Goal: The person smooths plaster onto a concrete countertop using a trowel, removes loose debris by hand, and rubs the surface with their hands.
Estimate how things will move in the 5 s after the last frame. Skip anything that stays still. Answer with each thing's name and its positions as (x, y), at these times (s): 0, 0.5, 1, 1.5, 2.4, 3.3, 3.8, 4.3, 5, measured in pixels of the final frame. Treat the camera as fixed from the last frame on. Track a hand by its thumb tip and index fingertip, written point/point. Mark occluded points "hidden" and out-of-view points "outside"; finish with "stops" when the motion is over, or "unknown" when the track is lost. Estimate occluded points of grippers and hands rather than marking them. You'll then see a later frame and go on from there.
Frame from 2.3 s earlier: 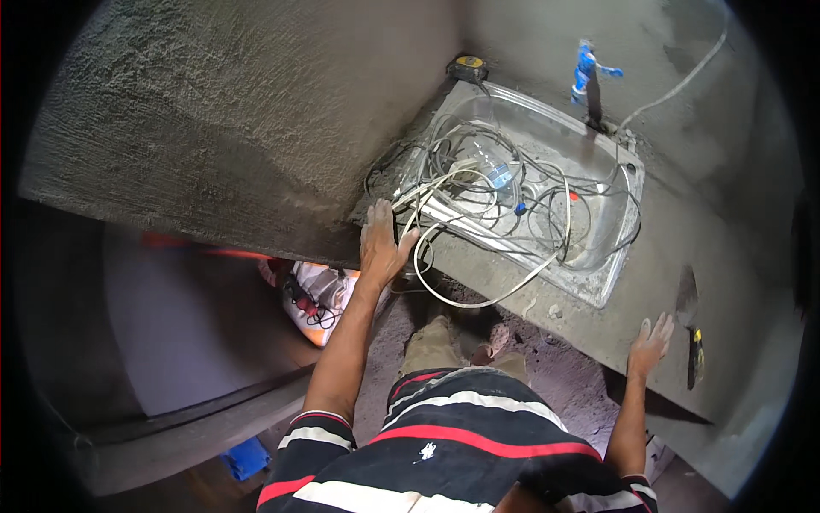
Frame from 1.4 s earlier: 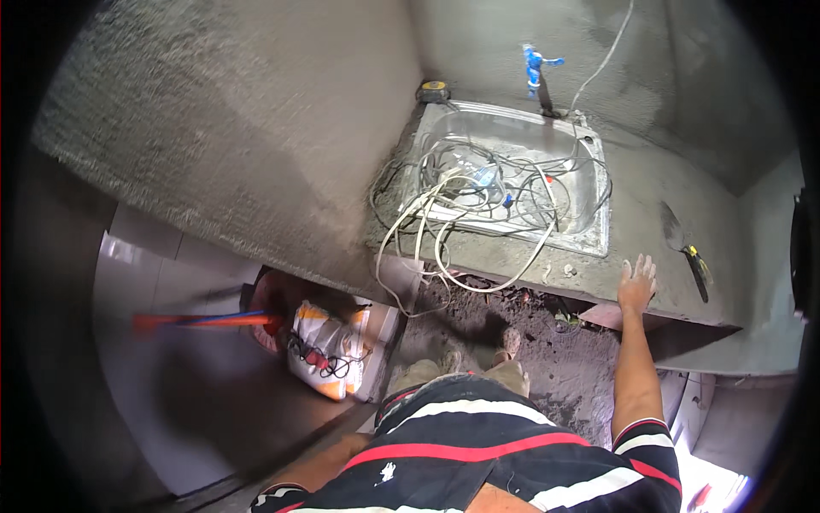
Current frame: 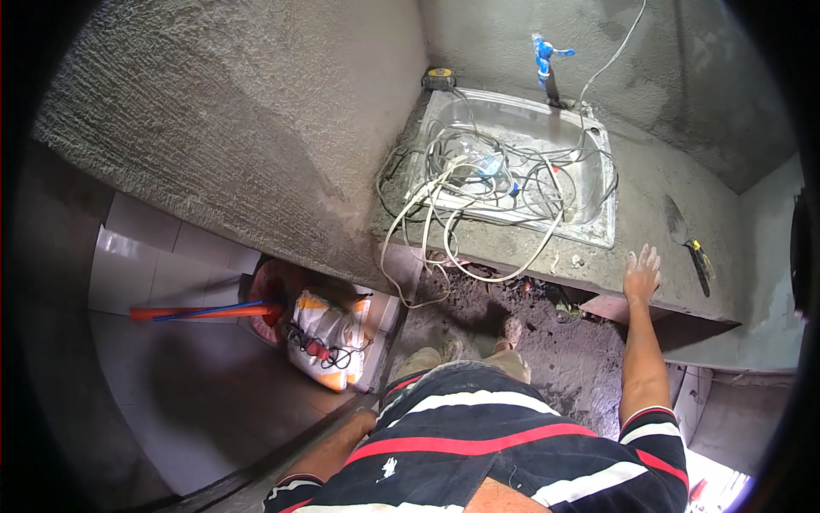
left hand: (382, 433)/(377, 426) (381, 431)/(376, 425) (381, 429)/(377, 423) (381, 427)/(377, 421) (380, 427)/(376, 421) (383, 425)/(378, 420) (382, 426)/(379, 420) (380, 420)/(375, 414) (376, 412)/(373, 406)

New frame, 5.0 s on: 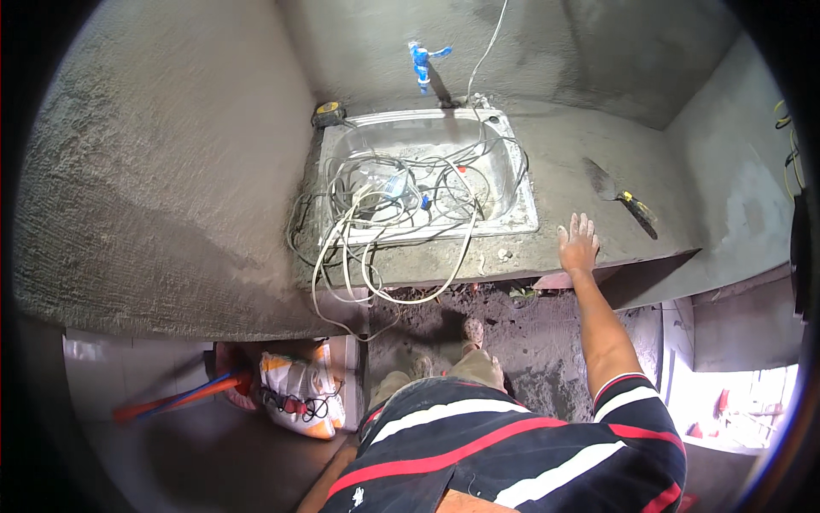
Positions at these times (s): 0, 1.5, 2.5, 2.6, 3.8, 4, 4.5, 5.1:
trowel with yellow and black handle: (620, 196) (620, 196) (620, 196) (620, 196) (620, 196) (620, 196) (609, 187) (562, 123)
clump of gray mortar debris: (478, 101) (495, 109) (588, 229) (591, 265) hidden hidden hidden hidden
left hand: (368, 449)/(364, 445) (433, 408)/(425, 408) (385, 432)/(382, 427) (378, 428)/(376, 423) (407, 378)/(402, 374) (400, 371)/(395, 366) (465, 406)/(458, 403) (471, 392)/(470, 393)

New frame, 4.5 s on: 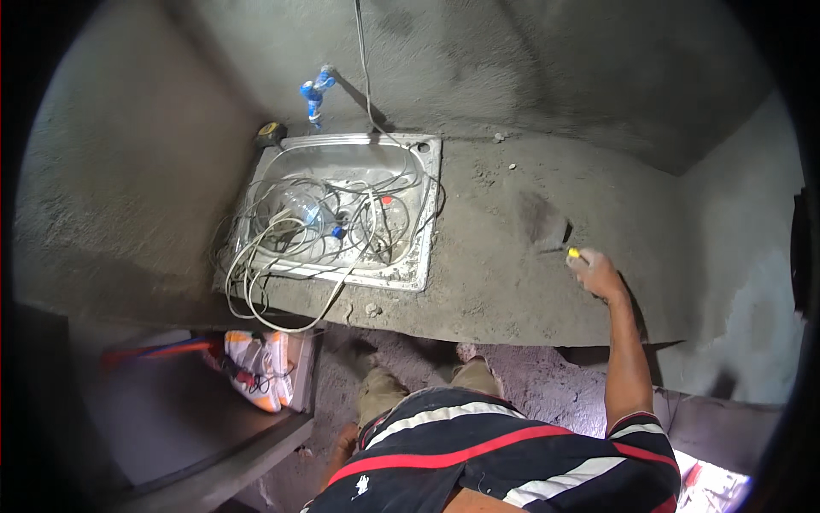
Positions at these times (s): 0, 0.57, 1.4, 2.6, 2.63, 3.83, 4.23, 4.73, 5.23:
trowel with yellow and black handle: (565, 248) (530, 156) (552, 229) (583, 228) (582, 228) (440, 362) (424, 370) (427, 372) (449, 353)
small pale lump of mortar: (373, 309) (373, 309) (373, 309) (373, 309) (373, 309) hidden (358, 346) (353, 346) (349, 354)
left hand: (368, 425)/(366, 420) (372, 415)/(374, 415) (361, 397)/(356, 396) (373, 410)/(372, 409) (368, 408)/(368, 408) (353, 316)/(374, 323) (349, 313)/(370, 320) (344, 313)/(362, 318) (354, 328)/(361, 328)
right hand: (573, 261)/(580, 269) (541, 179)/(538, 157) (566, 253)/(563, 230) (589, 247)/(594, 228) (587, 247)/(593, 228) (451, 396)/(462, 376) (439, 401)/(445, 387) (432, 406)/(439, 388) (447, 388)/(453, 368)

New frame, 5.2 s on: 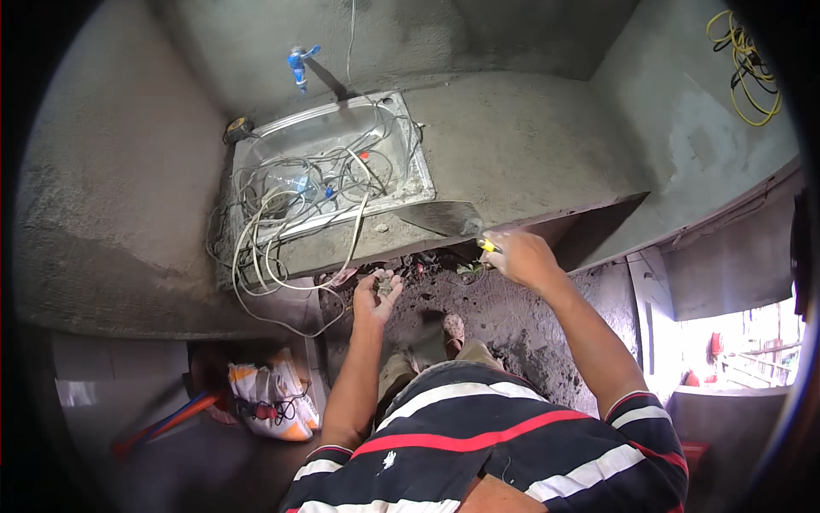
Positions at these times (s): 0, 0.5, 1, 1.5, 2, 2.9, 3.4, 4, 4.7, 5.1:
trowel with yellow and black handle: (473, 232) (502, 212) (585, 132) (514, 86) (433, 75) (479, 99) (497, 161) (523, 175) (504, 210) (526, 161)
left hand: (369, 277)/(376, 274) (356, 271)/(368, 271) (366, 288)/(375, 287) (381, 346)/(386, 353) (420, 409)/(428, 410) (375, 364)/(378, 367) (397, 380)/(403, 386) (358, 369)/(361, 376) (325, 349)/(328, 348) (321, 356)/(325, 353)
right hand: (487, 260)/(482, 244) (520, 237)/(517, 215) (587, 145)/(587, 145) (524, 95)/(524, 93) (448, 83)/(444, 79) (495, 114)/(489, 103) (516, 178)/(508, 162) (536, 189)/(533, 180) (524, 220)/(519, 219) (524, 175)/(522, 175)

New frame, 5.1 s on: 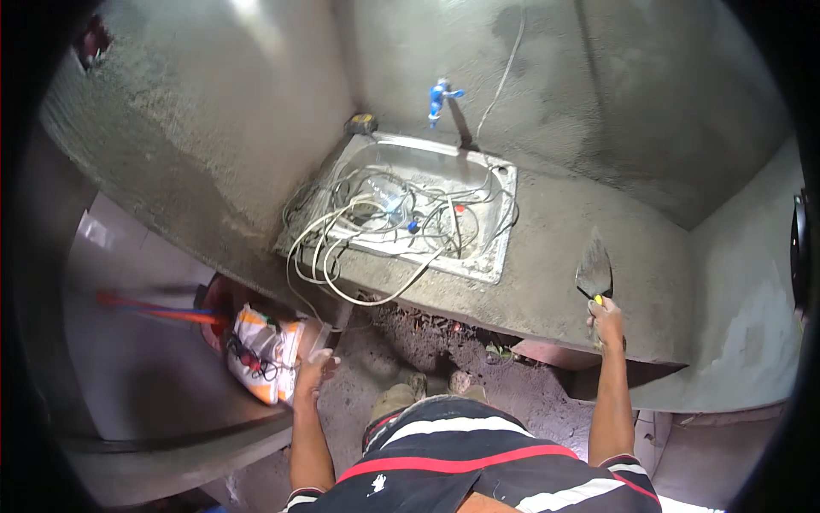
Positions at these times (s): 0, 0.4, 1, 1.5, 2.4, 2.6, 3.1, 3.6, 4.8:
trowel with yellow and black handle: (597, 291) (583, 280) stops
left hand: (327, 354)/(331, 353) (433, 267)/(413, 242) (440, 257)/(417, 246) (440, 257)/(417, 247) (437, 255)/(417, 247) stops
right hand: (589, 303)/(588, 301) (611, 284)/(614, 284) (625, 313)/(641, 305) stops

